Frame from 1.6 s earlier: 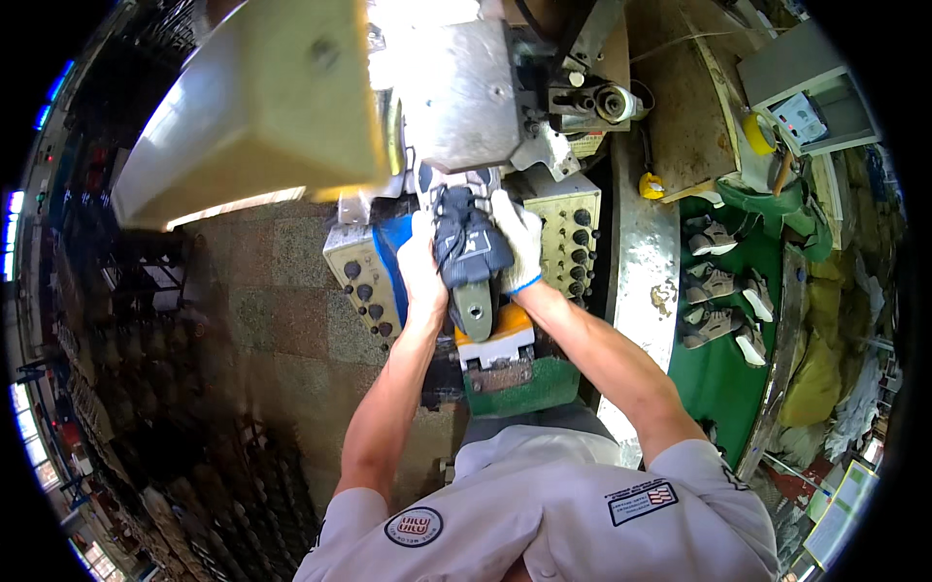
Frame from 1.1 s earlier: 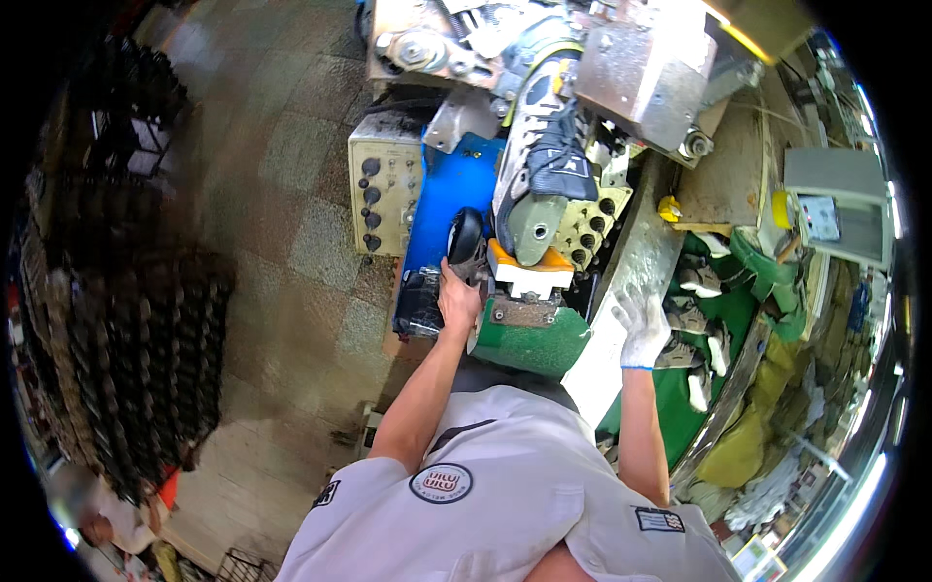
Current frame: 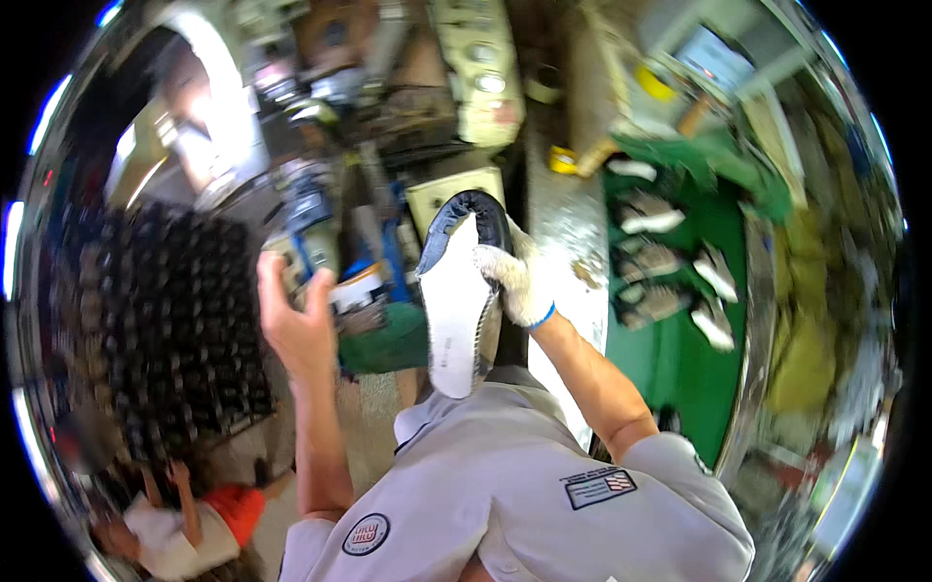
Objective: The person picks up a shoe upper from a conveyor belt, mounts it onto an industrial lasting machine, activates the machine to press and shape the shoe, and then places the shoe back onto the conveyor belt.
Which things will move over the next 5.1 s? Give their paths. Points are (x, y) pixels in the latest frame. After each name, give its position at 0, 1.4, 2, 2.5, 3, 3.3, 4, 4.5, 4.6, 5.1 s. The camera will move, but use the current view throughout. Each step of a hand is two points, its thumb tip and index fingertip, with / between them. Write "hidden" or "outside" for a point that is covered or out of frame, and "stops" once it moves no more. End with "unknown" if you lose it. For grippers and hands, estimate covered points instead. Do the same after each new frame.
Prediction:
grey and black sneaker on a last: (462, 291) (664, 395) stops
grey and black sneaker on a last: (310, 226) (310, 226) (310, 226) (310, 226) (310, 226) (310, 226) (310, 226) (289, 348) (275, 346) (519, 315)
grey and black sneaker on a last: (651, 303) (451, 267) (332, 209) (335, 196) (335, 203) (337, 205) (327, 211) stops
left hand: (330, 275)/(284, 256) (393, 219)/(398, 220) (284, 201)/(286, 188) (305, 202)/(335, 195) (309, 202)/(337, 200) (312, 203)/(340, 206) (385, 337)/(363, 304) (300, 376)/(298, 357) (280, 391)/(285, 349) (496, 288)/(500, 265)
right hand: (474, 253)/(473, 214) (475, 246)/(454, 244) (350, 182)/(344, 180) (354, 175)/(348, 175) (358, 181)/(349, 185) (361, 177)/(350, 184) (529, 255)/(522, 250) (447, 258)/(439, 246) (390, 275)/(374, 254) (570, 278)/(539, 243)

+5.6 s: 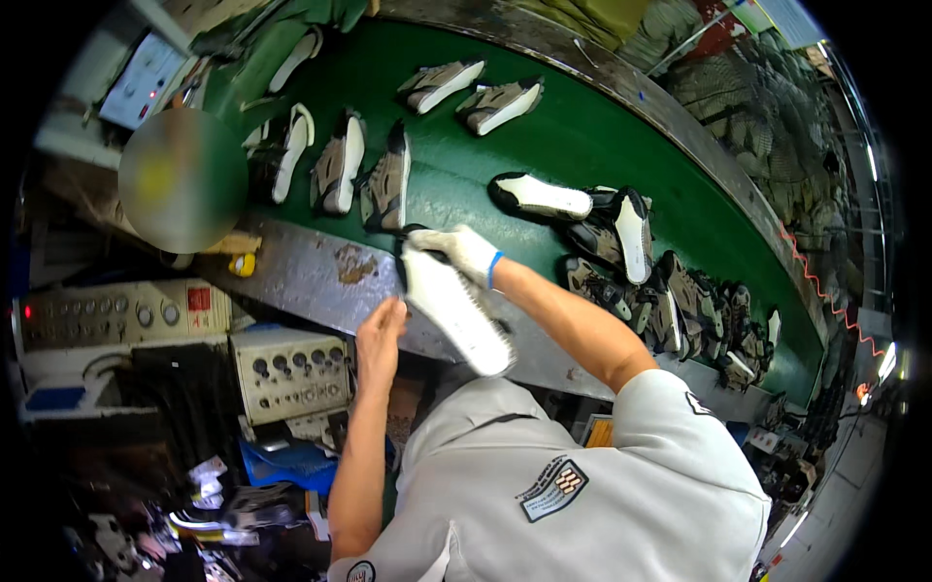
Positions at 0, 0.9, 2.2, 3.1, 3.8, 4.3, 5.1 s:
grey and black sneaker on a last: (451, 301) (517, 256) stops
grey and black sneaker on a last: (262, 508) (262, 508) (262, 508) (262, 508) (262, 508) (333, 542) (299, 523)
grey and black sneaker on a last: (501, 105) (452, 158) (236, 522) (243, 522) (242, 532) stops
left hand: (399, 305)/(398, 303) (346, 387)/(346, 378) (256, 512)/(253, 495) (258, 508)/(260, 497) (357, 459)/(349, 455) (358, 509)/(347, 503) (266, 447)/(281, 432)
right hand: (418, 237)/(411, 248) (472, 168)/(454, 165) (224, 492)/(230, 492) (228, 487)/(237, 494) (275, 402)/(285, 388) (275, 431)/(278, 417) (314, 474)/(281, 413)

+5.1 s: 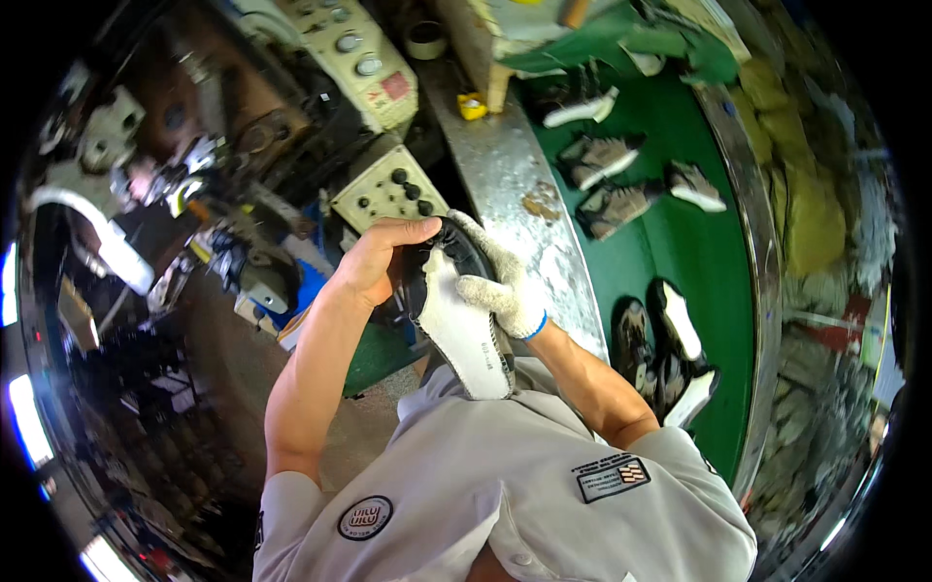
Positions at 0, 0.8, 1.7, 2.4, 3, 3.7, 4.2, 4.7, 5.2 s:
grey and black sneaker on a last: (459, 306) (630, 285) hidden (570, 315) (570, 315) (570, 315) (570, 315) hidden hidden
grey and black sneaker on a last: (233, 255) (233, 255) (233, 255) (233, 255) (233, 255) (233, 255) (233, 255) (233, 255) (274, 344)
grey and black sneaker on a last: (617, 207) (617, 207) (498, 249) (259, 251) (248, 246) (243, 250) (238, 256) (226, 262) (226, 262)
left hand: (433, 221)/(450, 229) (552, 228)/(544, 233) (398, 221)/(410, 217) (224, 258)/(221, 247) (235, 262)/(256, 244) (237, 258)/(260, 242) (240, 260)/(265, 248) (357, 322)/(339, 313) (345, 329)/(321, 321)
right hand: (459, 287)/(459, 218) (628, 228)/(611, 226) (512, 259)/(499, 262) (261, 226)/(264, 211) (256, 211)/(255, 214) (268, 218)/(266, 228) (266, 214)/(262, 228) (383, 209)/(387, 207) (368, 220)/(375, 204)

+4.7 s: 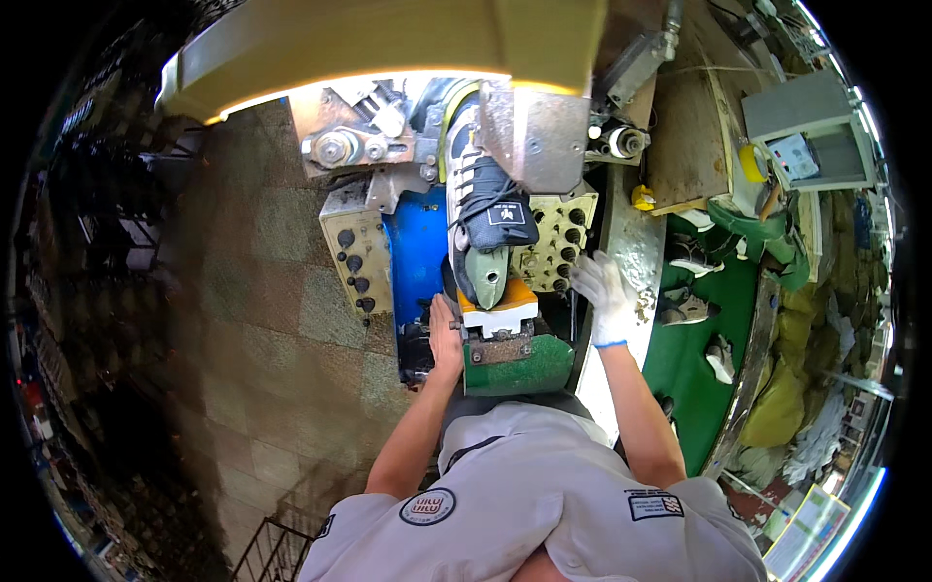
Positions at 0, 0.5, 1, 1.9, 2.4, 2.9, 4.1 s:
grey and black sneaker on a last: (449, 279) (441, 306) (544, 383) (671, 392) (651, 390) stops
grey and black sneaker on a last: (684, 307) (684, 307) (684, 307) (684, 307) (686, 313) (569, 272) (479, 197)
left hand: (453, 316)/(437, 296) (459, 322)/(430, 298) (518, 364)/(510, 323) (613, 352)/(607, 337) (605, 316)/(599, 305) (513, 231)/(503, 220) (435, 193)/(465, 199)
right hand: (615, 263)/(597, 254) (613, 267)/(603, 250) (569, 299)/(508, 281) (676, 341)/(676, 355) (681, 334)/(667, 315) (597, 263)/(569, 246) (511, 179)/(492, 183)

